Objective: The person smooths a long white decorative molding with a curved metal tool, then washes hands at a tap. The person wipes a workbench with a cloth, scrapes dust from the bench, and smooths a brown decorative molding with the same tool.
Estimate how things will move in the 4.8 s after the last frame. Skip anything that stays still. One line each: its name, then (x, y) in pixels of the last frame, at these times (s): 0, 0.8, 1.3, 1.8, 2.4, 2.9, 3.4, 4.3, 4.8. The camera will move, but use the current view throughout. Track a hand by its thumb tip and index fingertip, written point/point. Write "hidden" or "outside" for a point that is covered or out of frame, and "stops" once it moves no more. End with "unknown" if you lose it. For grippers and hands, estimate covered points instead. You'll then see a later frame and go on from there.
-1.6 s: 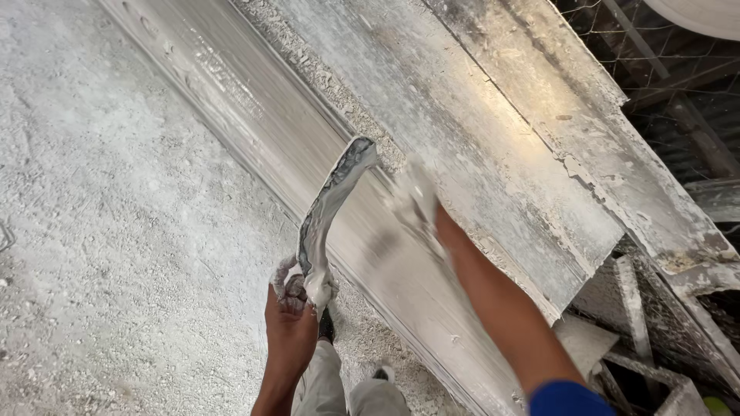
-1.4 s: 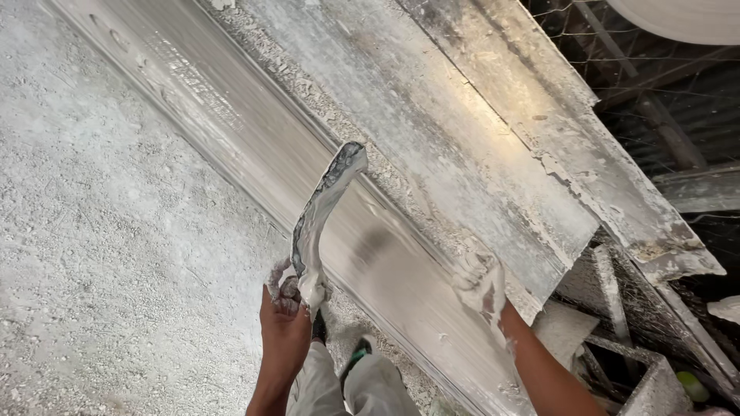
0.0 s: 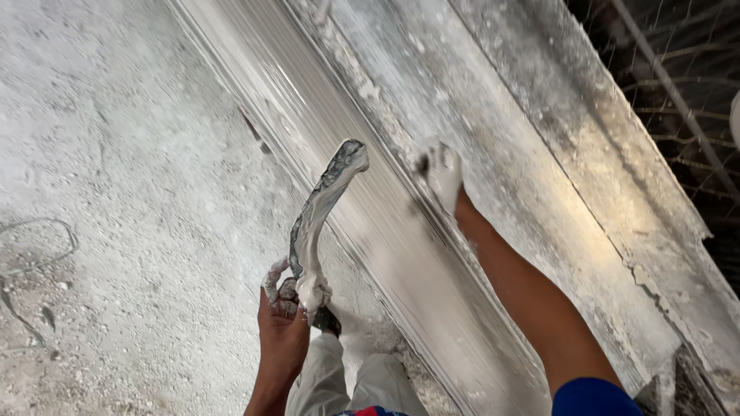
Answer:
curved metal smoothing tool: (316, 214) (172, 134) (169, 44) outside (246, 17) (292, 39) (349, 134) (195, 99) (158, 47)
left hand: (313, 296)/(287, 262) (191, 209)/(161, 183) (184, 125)/(184, 109) (156, 34)/(144, 1) (206, 72)/(222, 41) (246, 98)/(255, 54) (292, 186)/(297, 171) (207, 167)/(193, 152) (164, 122)/(156, 95)
right hand: (433, 141)/(419, 154) (327, 97)/(323, 110) (314, 98)/(314, 120) (315, 96)/(316, 93) (292, 97)/(294, 84) (311, 80)/(320, 72) (355, 127)/(348, 120) (366, 117)/(354, 122) (307, 93)/(310, 94)

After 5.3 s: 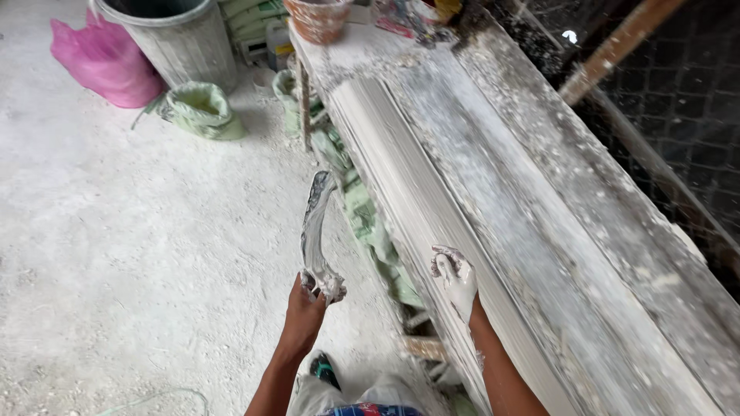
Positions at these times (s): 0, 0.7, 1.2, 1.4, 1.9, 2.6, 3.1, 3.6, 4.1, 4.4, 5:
curved metal smoothing tool: (313, 233) (338, 113) (366, 120) (364, 123) (365, 126) (371, 142) (384, 161) (395, 180) (411, 208) (424, 232) (466, 304)
left hand: (332, 288)/(329, 270) (317, 154)/(318, 145) (335, 142)/(336, 132) (335, 147)/(334, 136) (336, 154)/(333, 148) (346, 179)/(345, 171) (356, 197)/(358, 182) (366, 219)/(369, 200) (380, 248)/(380, 233) (395, 272)/(394, 258) (437, 344)/(436, 328)
right hand: (440, 259)/(434, 250) (402, 143)/(407, 126) (380, 125)/(392, 106) (376, 123)/(386, 106) (371, 123)/(388, 104) (368, 138)/(392, 117) (379, 163)/(407, 140) (391, 184)/(412, 158) (408, 214)/(430, 184) (426, 238)/(447, 207) (471, 307)/(491, 272)

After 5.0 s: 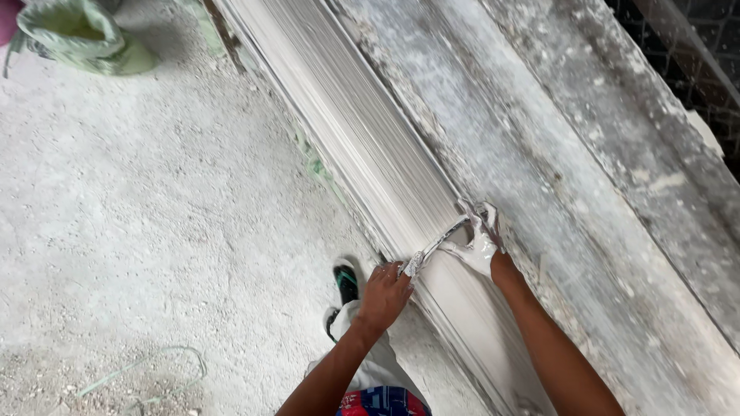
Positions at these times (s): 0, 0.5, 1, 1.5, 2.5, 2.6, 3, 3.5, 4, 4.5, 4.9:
curved metal smoothing tool: (438, 240) (485, 300) (529, 370) outside outside outside outside outside outside outside outside
left hand: (410, 287)/(407, 271) (457, 358)/(455, 342) outside outside outside outside outside outside outside outside outside
right hand: (444, 243)/(465, 200) (506, 320)/(516, 289) (561, 388)/(565, 360) outside outside outside outside outside outside outside outside

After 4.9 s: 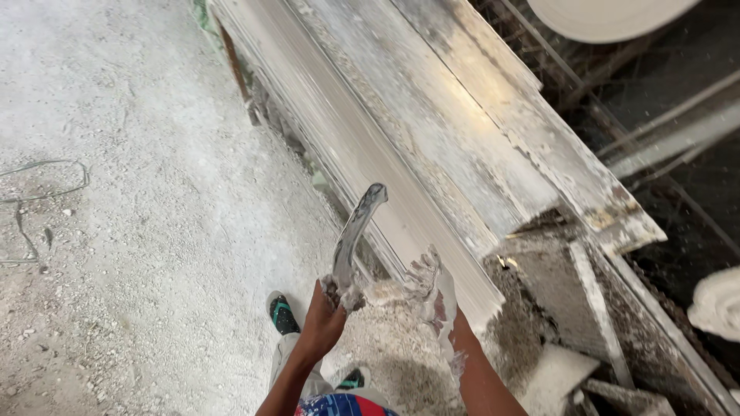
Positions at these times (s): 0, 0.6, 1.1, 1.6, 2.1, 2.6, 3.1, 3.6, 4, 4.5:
curved metal smoothing tool: (350, 237) (226, 139) (192, 112) (210, 52) outside (267, 1) (271, 8) (277, 17) outside (276, 13)
left hand: (345, 301)/(343, 274) (234, 187)/(232, 178) (203, 147)/(200, 142) (207, 93)/(199, 81) (232, 36)/(234, 31) (250, 41)/(258, 28) (259, 46)/(266, 28) (256, 50)/(262, 39) (234, 11)/(241, 2) (260, 47)/(270, 41)
right hand: (431, 250)/(420, 264) (355, 124)/(349, 144) (291, 22)/(285, 39) (287, 65)/(290, 75) (278, 57)/(282, 63) (298, 52)/(302, 56) (299, 39)/(300, 33) (286, 42)/(289, 35) (312, 70)/(313, 65) (294, 58)/(299, 55)

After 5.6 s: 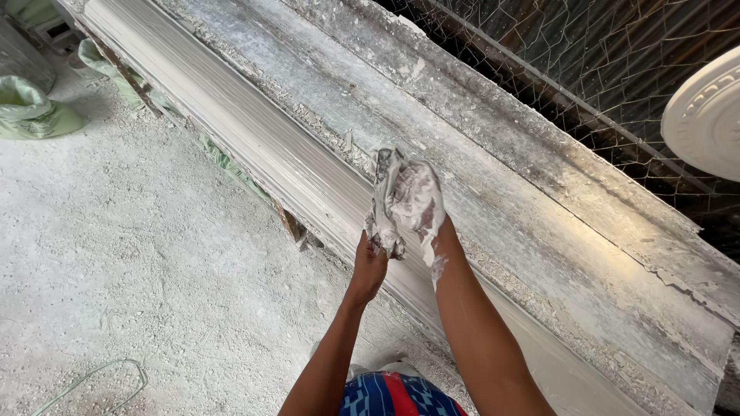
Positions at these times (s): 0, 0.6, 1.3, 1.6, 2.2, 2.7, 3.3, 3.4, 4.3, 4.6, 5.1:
curved metal smoothing tool: (383, 202) (406, 224) (382, 223) (388, 236) (308, 249) (302, 253) (297, 269) (299, 270) (293, 271) (309, 271) (301, 293)
left hand: (392, 241)/(387, 215) (399, 267)/(401, 238) (377, 280)/(362, 263) (372, 287)/(368, 275) (315, 305)/(301, 297) (311, 308)/(296, 303) (310, 324)/(298, 319) (311, 323)/(298, 318) (307, 326)/(294, 317) (322, 329)/(307, 320) (319, 351)/(301, 342)
right hand: (416, 165)/(400, 160) (391, 163)/(383, 166) (422, 219)/(395, 212) (410, 229)/(380, 219) (384, 228)/(389, 221) (384, 261)/(391, 236) (396, 277)/(383, 261) (405, 285)/(393, 266) (380, 260)/(369, 247) (468, 341)/(458, 325) (407, 284)/(403, 273)

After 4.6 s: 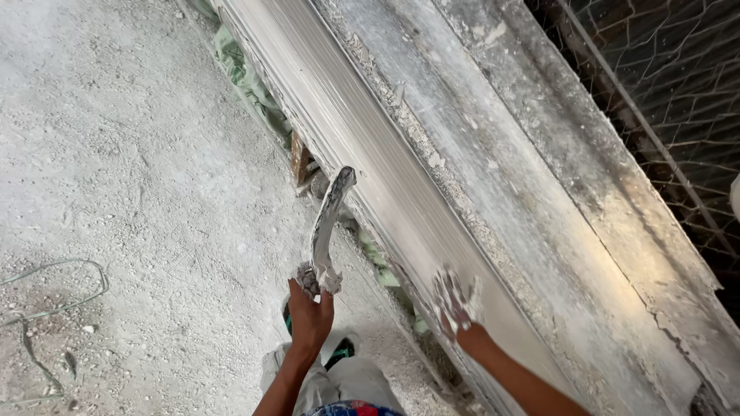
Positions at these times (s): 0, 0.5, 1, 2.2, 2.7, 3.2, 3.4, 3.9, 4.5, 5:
curved metal smoothing tool: (325, 225) (311, 247) (275, 199) (285, 202) (311, 175) (329, 166) (312, 153) (247, 58) outside outside
left hand: (326, 290)/(311, 277) (318, 310)/(300, 297) (281, 261)/(266, 249) (291, 265)/(275, 250) (309, 240)/(303, 224) (297, 225)/(293, 211) (276, 209)/(271, 196) (195, 100)/(197, 92) outside outside
right hand: (456, 331)/(450, 313) (411, 261)/(409, 248) (390, 231)/(389, 222) (396, 145)/(390, 138) (432, 143)/(407, 147) (406, 126)/(370, 133) (374, 114)/(351, 114) (308, 37)/(305, 42) outside outside

